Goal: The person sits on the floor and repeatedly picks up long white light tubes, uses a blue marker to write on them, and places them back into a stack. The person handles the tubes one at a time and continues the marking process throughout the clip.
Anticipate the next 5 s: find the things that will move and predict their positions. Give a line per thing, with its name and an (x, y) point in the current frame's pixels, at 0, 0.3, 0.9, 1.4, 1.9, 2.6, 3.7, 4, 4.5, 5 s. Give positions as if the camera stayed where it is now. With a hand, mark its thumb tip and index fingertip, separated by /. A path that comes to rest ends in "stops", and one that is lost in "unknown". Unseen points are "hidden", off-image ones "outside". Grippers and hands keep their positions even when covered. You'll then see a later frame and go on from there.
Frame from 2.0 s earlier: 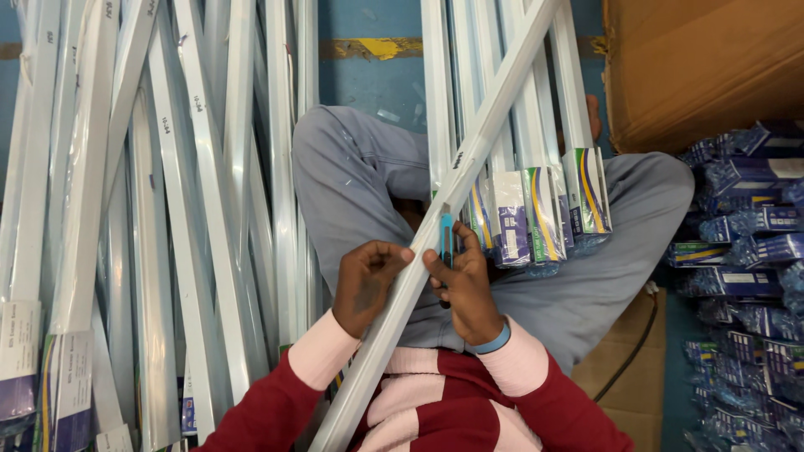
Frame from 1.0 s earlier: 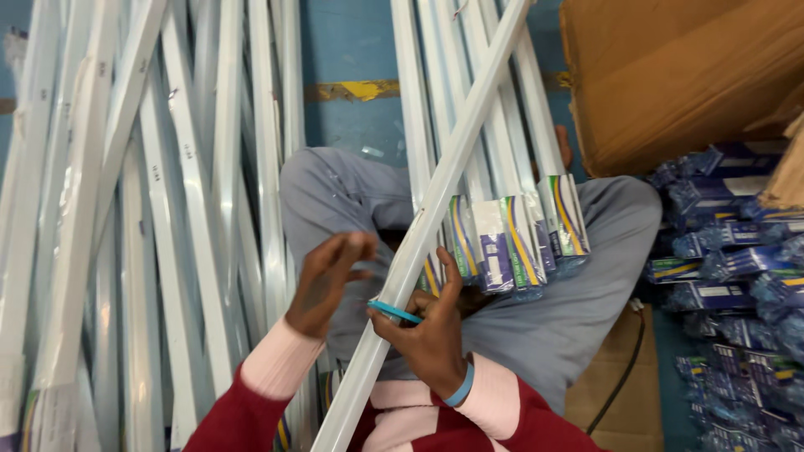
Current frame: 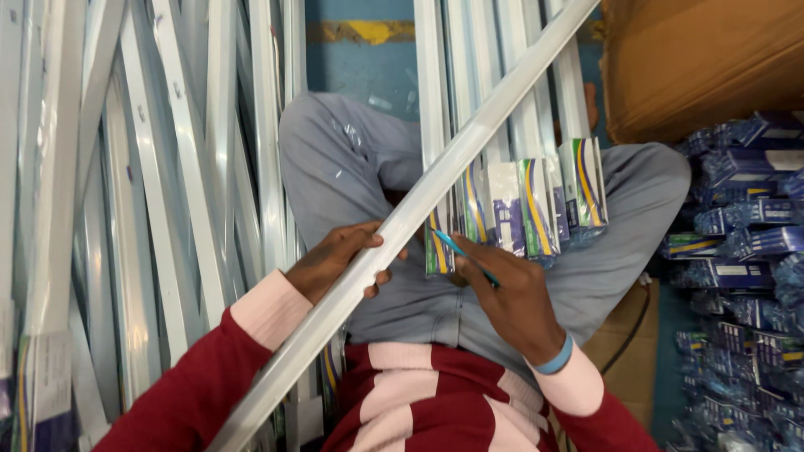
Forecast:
blue utility knife: (457, 251) (424, 248) (443, 223) (451, 216) (439, 214) (413, 231) (424, 235) (425, 232) (438, 226) (443, 212)
right hand: (461, 262)/(459, 232) (436, 266)/(430, 239) (456, 240)/(450, 214) (466, 233)/(457, 210) (458, 228)/(445, 205) (451, 237)/(422, 223) (462, 240)/(431, 227) (466, 229)/(435, 221) (479, 226)/(449, 218) (480, 212)/(453, 205)

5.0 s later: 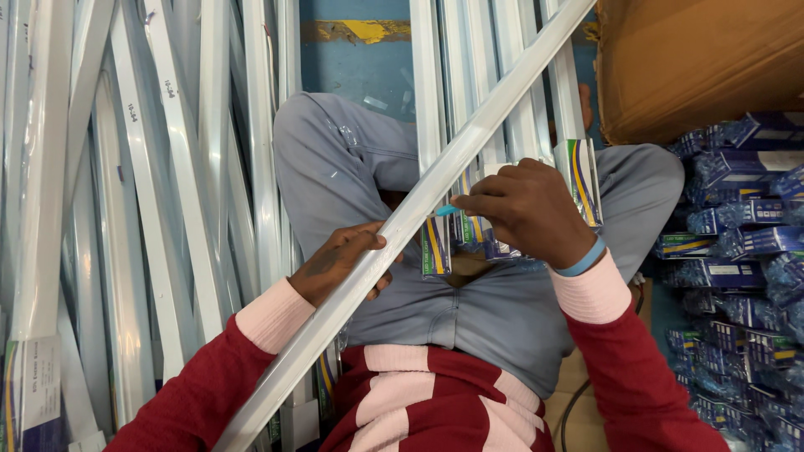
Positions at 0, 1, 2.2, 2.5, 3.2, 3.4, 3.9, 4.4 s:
blue utility knife: (447, 211) (457, 196) (397, 241) (480, 198) (565, 133) (602, 150) (592, 175) (575, 195)
wrapped white light tube: (420, 201) (433, 194) (329, 84) (439, 58) (438, 30) (420, 104) stops
wrapped white light tube: (175, 110) (175, 110) (175, 110) (175, 110) (175, 110) (175, 110) (169, 133) (281, 172)
left hand: (381, 241)/(404, 225) (417, 220)/(413, 216) (366, 54)/(358, 33) (403, 29)/(396, 19) (450, 155)/(421, 101) (341, 136)/(325, 111) (230, 169)/(169, 145) (306, 235)/(280, 193)
right hand: (484, 211)/(457, 204) (446, 203)/(451, 177) (353, 261)/(383, 199) (416, 235)/(454, 154) (549, 163)/(557, 123) (571, 177)/(574, 162) (550, 204)/(560, 169) (537, 213)/(540, 191)

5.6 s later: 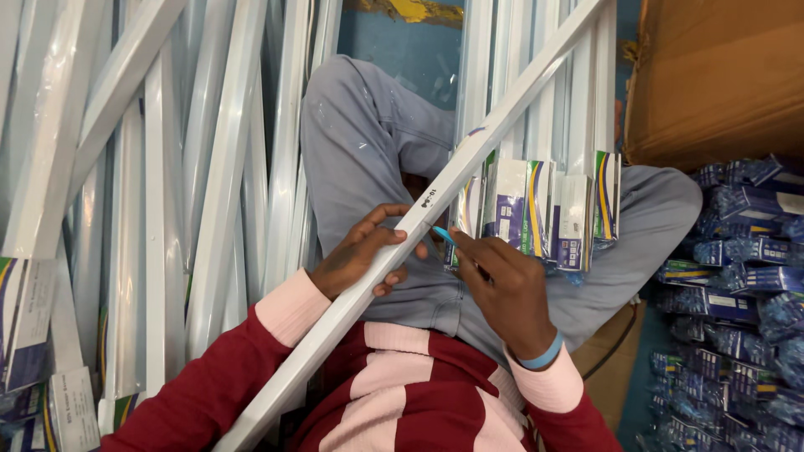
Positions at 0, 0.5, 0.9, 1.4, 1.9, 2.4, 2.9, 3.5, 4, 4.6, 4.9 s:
blue utility knife: (445, 235) (428, 236) (429, 239) (462, 224) (466, 217) (434, 228) (455, 192) (437, 230) (465, 201) (485, 207) (486, 212)
wrapped white light tube: (418, 216) (415, 214) (414, 214) (423, 210) (424, 210) (414, 214) (415, 215) (419, 213) (423, 216) (440, 211) (441, 212)
left hand: (402, 234)/(415, 213) (396, 229)/(411, 214) (394, 228)/(411, 215) (394, 228)/(411, 213) (395, 228)/(412, 214) (394, 228)/(411, 213) (392, 230)/(410, 216) (393, 228)/(411, 214) (392, 229)/(409, 216) (422, 205)/(410, 188) (412, 202)/(401, 202)
right hand: (459, 254)/(455, 227) (446, 258)/(439, 233) (445, 261)/(440, 235) (471, 238)/(468, 219) (477, 231)/(473, 209) (467, 231)/(444, 222) (484, 195)/(469, 189) (457, 235)/(447, 226) (487, 206)/(478, 199) (496, 219)/(501, 200) (491, 220)/(495, 202)

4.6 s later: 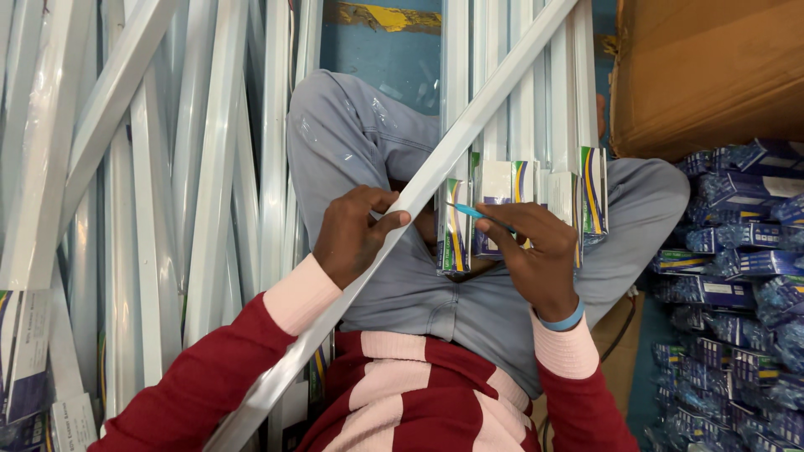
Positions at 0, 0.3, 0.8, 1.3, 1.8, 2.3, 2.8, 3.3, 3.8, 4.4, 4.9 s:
blue utility knife: (470, 211) (472, 216) (436, 186) (434, 188) (448, 183) (471, 198) (458, 206) (475, 199) (517, 204) (465, 170) (469, 173)
wrapped white light tube: (400, 216) (401, 216) (404, 219) (404, 218) (390, 221) (403, 216) (409, 235) (412, 234) (411, 233) (413, 221) (418, 222)
left hand: (410, 214)/(398, 197) (401, 211)/(391, 212) (410, 216)/(394, 207) (391, 200)/(376, 197) (370, 265)/(374, 220) (408, 222)/(406, 185) (402, 241)/(411, 215) (401, 244)/(410, 222) (397, 241)/(407, 221) (446, 177)/(431, 176) (443, 176)/(430, 180)
right hand: (482, 223)/(485, 204) (477, 223)/(480, 206) (417, 190)/(439, 165) (419, 191)/(439, 167) (450, 202)/(455, 180) (484, 206)/(485, 191) (476, 212)/(473, 198) (490, 204)/(490, 192) (508, 204)/(512, 190) (454, 176)/(476, 146) (456, 181)/(478, 153)

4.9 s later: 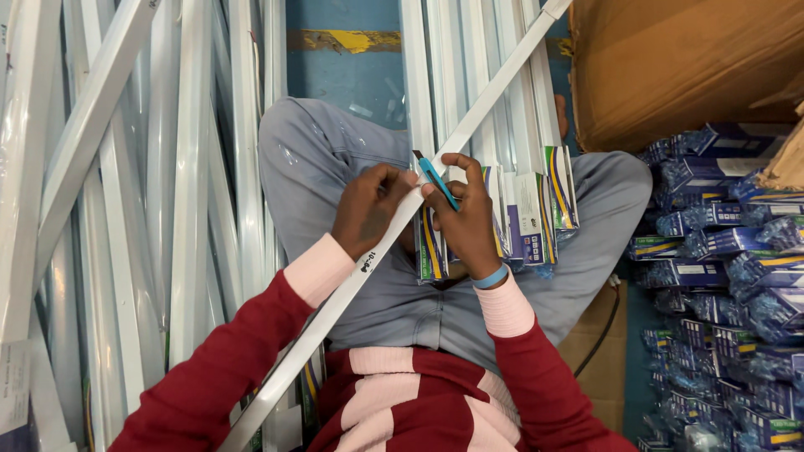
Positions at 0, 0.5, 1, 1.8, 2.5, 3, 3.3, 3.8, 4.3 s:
blue utility knife: (437, 181) (436, 182) (445, 177) (414, 133) (438, 141) (442, 177) (484, 200) (488, 219) (480, 219)
wrapped white light tube: (389, 234) (390, 234) (396, 229) (376, 50) (428, 55) (433, 75) stops
wrapped white light tube: (82, 138) (82, 138) (82, 138) (82, 138) (82, 138) (82, 138) (97, 97) (268, 187) (386, 247)
left hand: (413, 186)/(402, 191) (407, 181)/(401, 177) (372, 237)/(373, 223) (374, 26)/(382, 41) (432, 188)/(421, 139) (235, 88)/(197, 50) (130, 126)/(86, 100) (313, 212)/(288, 176) (359, 301)/(368, 309)
right hand: (425, 190)/(443, 161) (424, 190)/(441, 162) (431, 185)/(449, 158) (378, 158)/(385, 124) (421, 166)/(434, 131) (435, 210)/(446, 173) (459, 211)/(476, 186) (466, 224)/(473, 198) (472, 225)/(470, 209)

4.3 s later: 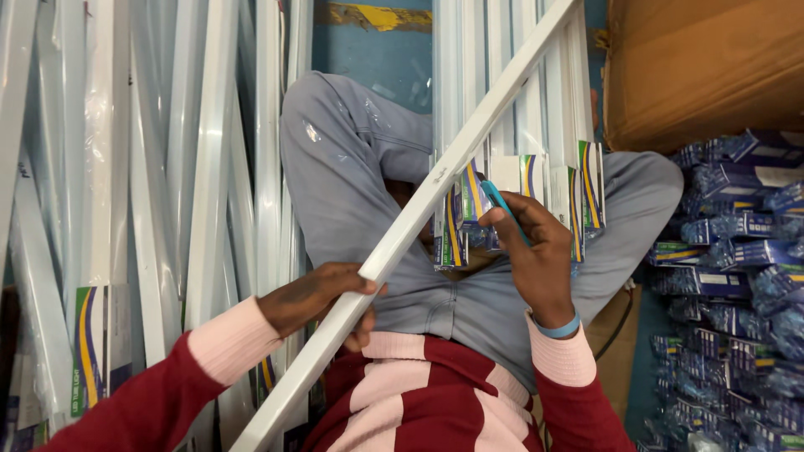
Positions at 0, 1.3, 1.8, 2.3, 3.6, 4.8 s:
blue utility knife: (501, 207) (474, 247) (440, 243) (431, 247) (441, 215) (425, 226)
wrapped white light tube: (408, 226) (415, 219) (395, 220) stops
left hand: (373, 279)/(379, 288) (398, 258)/(397, 211) (391, 247)/(399, 217) stops
right hand: (493, 212)/(491, 197) (467, 252)/(467, 230) (439, 251)/(440, 231) (435, 258)/(434, 237) (463, 223)/(453, 207) (450, 228)/(435, 219)

